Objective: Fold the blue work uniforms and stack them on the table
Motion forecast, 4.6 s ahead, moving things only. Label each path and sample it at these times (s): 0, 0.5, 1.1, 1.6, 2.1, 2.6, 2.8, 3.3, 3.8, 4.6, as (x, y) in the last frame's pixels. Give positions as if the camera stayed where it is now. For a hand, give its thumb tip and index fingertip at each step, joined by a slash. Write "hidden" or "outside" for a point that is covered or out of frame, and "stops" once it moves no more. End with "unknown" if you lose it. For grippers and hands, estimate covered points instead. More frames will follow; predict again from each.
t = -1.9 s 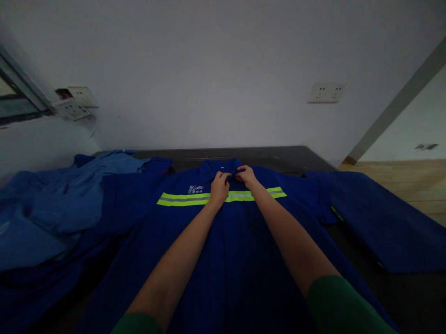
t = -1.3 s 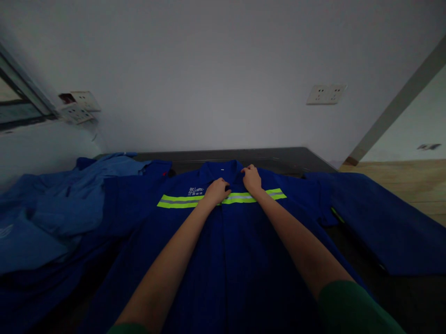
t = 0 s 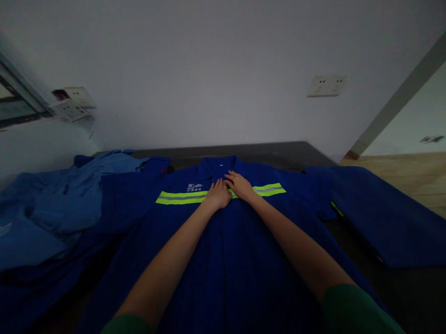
blue work shirt with reflective stripe: (224, 234) (223, 234) (224, 248) (223, 258) (221, 245) (221, 246) (221, 240) stops
left hand: (229, 192)/(226, 182) (231, 192)/(225, 182) (231, 204)/(226, 191) (205, 192)/(207, 181) unknown
right hand: (227, 182)/(225, 177) (227, 183)/(224, 177) (228, 193)/(225, 185) (245, 185)/(241, 174) (251, 183)/(252, 175) (263, 176)/(263, 172) (246, 164)/(245, 164) (237, 165)/(238, 165) (235, 166)/(237, 165) (232, 174)/(227, 168)

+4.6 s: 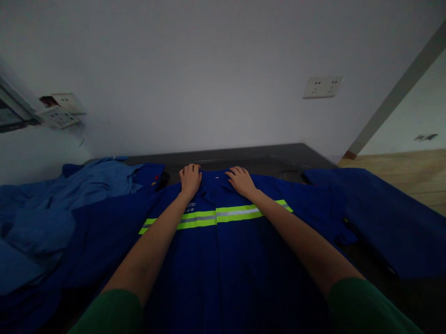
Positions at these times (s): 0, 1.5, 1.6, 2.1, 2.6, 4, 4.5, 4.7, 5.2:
left hand: (201, 174)/(201, 170) (231, 207)/(231, 194) (234, 210)/(231, 195) (234, 211)/(229, 196) (233, 213)/(229, 198) (227, 206)/(221, 193) (200, 199)/(203, 198) (209, 192)/(209, 195) (208, 193)/(214, 188)
right hand: (229, 180)/(224, 174) (240, 189)/(236, 190) (238, 184)/(233, 183) (232, 185)/(230, 175) (237, 184)/(231, 179) (222, 184)/(220, 174) (220, 190)/(215, 189) stops

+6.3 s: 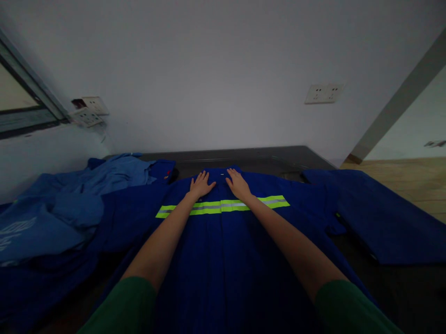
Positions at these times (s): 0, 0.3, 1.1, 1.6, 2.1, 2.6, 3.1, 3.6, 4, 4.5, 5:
blue work shirt with reflective stripe: (223, 244) (221, 241) (221, 242) (222, 243) (223, 241) (223, 257) (220, 330) outside outside outside outside
left hand: (215, 181)/(208, 172) (217, 180)/(208, 169) (207, 173)/(202, 165) unknown
right hand: (227, 179)/(227, 170) (231, 177)/(237, 167) (228, 175)/(232, 168) (250, 191)/(252, 182) (251, 187)/(252, 179) (240, 262)/(235, 238) outside outside unknown

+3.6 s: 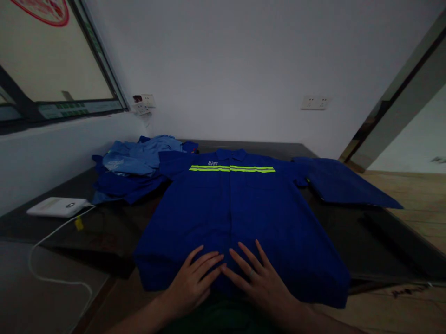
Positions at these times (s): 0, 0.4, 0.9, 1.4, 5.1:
blue work shirt with reflective stripe: (230, 201) (231, 202) (231, 203) (229, 203) (242, 201)
left hand: (208, 277)/(225, 266) (213, 297)/(226, 276) (220, 264)/(229, 254) (204, 246)/(214, 234) (226, 145)/(226, 145)
right hand: (240, 280)/(222, 269) (261, 283)/(238, 260) (259, 307)/(231, 279) (238, 308)/(231, 290) (210, 307)/(216, 300)

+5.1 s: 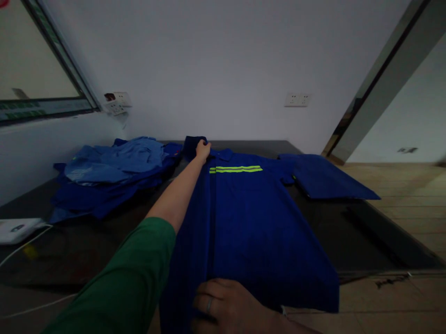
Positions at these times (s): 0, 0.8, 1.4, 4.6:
blue work shirt with reflective stripe: (226, 206) (239, 205) (240, 204) (230, 194)
left hand: (210, 145)/(210, 145) (229, 160)/(228, 161) (232, 163)/(231, 165) (207, 217)/(212, 222)
right hand: outside/(197, 329) outside/(204, 312) (209, 324)/(210, 305) (235, 184)/(231, 182)

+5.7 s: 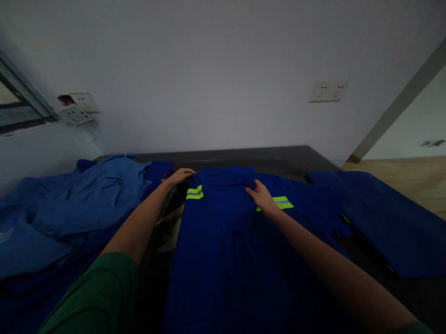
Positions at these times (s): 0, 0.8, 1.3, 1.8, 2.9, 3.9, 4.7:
blue work shirt with reflective stripe: (240, 247) (241, 246) (240, 250) (241, 252) (242, 252) (244, 257) (245, 255)
left hand: (195, 174)/(197, 176) (209, 178)/(210, 173) (213, 187)/(214, 176) (222, 192)/(218, 181) (217, 232)/(220, 228) (228, 244)/(232, 239) (234, 257)/(240, 237)
right hand: (246, 187)/(246, 183) (246, 225)/(238, 208) (256, 223)/(250, 217) (244, 229)/(238, 225) (236, 245)/(228, 232) (239, 236)/(231, 233) (243, 231)/(235, 231)

